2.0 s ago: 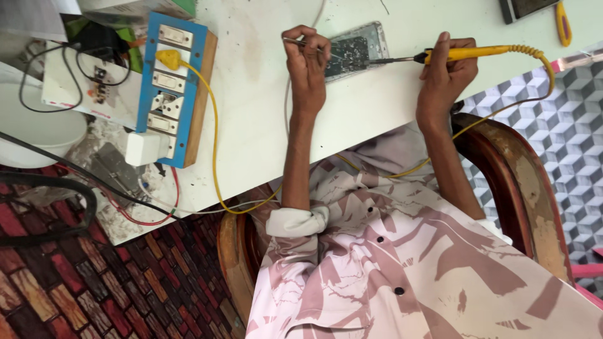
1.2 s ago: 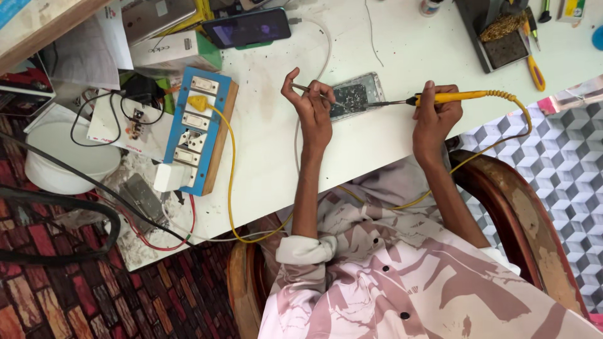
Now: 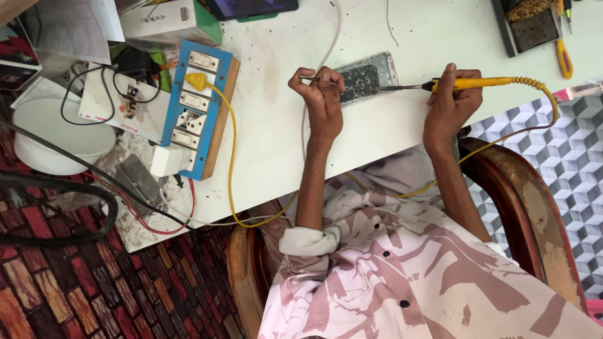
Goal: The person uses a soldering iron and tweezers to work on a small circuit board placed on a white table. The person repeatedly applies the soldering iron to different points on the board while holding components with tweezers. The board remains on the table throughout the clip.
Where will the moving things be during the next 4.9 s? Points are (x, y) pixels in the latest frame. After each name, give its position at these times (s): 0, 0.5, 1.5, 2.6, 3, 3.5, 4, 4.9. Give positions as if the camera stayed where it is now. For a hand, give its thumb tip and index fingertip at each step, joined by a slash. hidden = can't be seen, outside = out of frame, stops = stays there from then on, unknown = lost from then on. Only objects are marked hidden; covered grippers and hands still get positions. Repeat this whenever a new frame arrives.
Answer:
metal tweezers: (325, 83) (317, 83) (313, 66) (305, 80) stops
left hand: (325, 73)/(319, 73) (316, 73)/(311, 71) (304, 60)/(296, 49) (305, 74)/(293, 65) (312, 78)/(303, 72) (311, 78)/(301, 72) (311, 77)/(301, 75) (311, 80)/(302, 80)

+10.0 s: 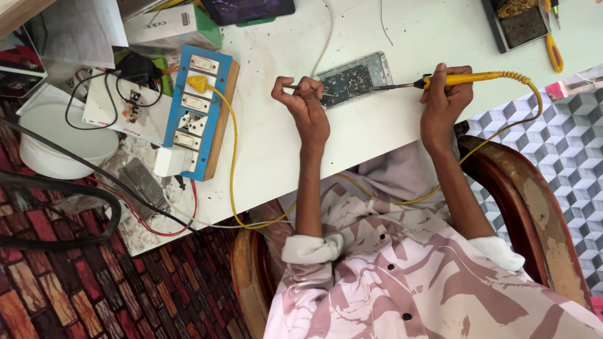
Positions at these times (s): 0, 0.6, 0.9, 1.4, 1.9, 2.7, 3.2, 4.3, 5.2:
left hand: (303, 81)/(297, 78) (314, 87)/(305, 78) (320, 87)/(311, 79) (316, 85)/(309, 78) (317, 86)/(303, 80) (301, 82)/(291, 75) (294, 75)/(287, 65) (294, 78)/(285, 68) (291, 78)/(281, 68)

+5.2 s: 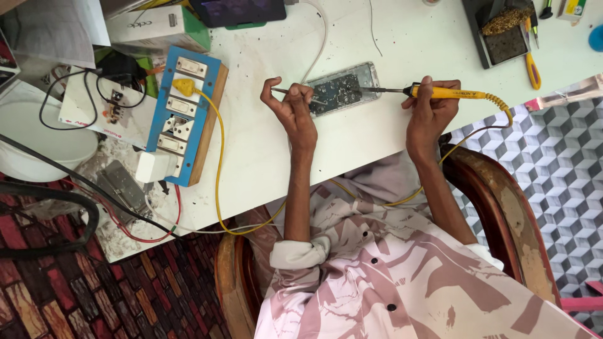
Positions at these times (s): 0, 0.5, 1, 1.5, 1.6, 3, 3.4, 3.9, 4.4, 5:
yellow soldering iron: (437, 92) (438, 92) (435, 95) (433, 109) (431, 108) (436, 91) (445, 93) stops
right hand: (428, 77)/(428, 88) (427, 77)/(428, 87) (423, 82)/(425, 91) (420, 94)/(429, 99) (418, 94)/(427, 99) (424, 80)/(426, 87) (436, 79)/(434, 87) (430, 77)/(430, 87) (429, 77)/(428, 88) (434, 77)/(433, 88)

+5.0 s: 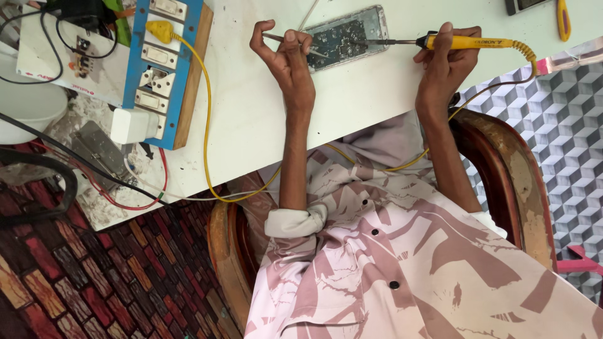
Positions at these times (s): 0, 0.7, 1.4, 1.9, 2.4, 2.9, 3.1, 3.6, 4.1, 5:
yellow soldering iron: (457, 42) (457, 43) (448, 43) (448, 44) (454, 43) (453, 43) (453, 44) (447, 47) (447, 47) (441, 54)
right hand: (449, 26)/(446, 39) (449, 28)/(445, 41) (440, 29)/(437, 42) (439, 29)/(437, 42) (448, 27)/(445, 40) (445, 28)/(443, 42) (445, 30)/(442, 42) (439, 33)/(439, 42) (436, 36)/(438, 40) (431, 41)/(433, 46)

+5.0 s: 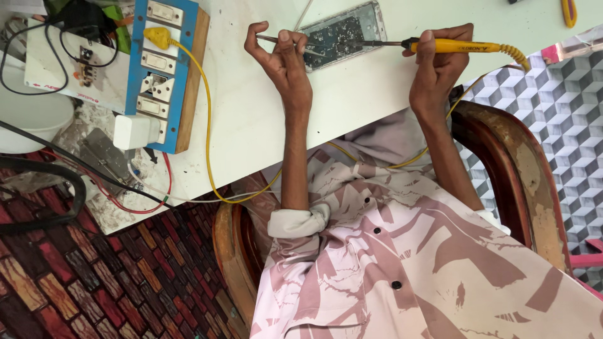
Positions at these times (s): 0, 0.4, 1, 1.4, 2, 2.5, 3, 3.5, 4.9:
yellow soldering iron: (441, 46) (458, 40) (455, 38) stops
right hand: (430, 34)/(432, 39) (448, 24)/(446, 33) (447, 21)/(444, 34) (444, 20)/(442, 36) stops

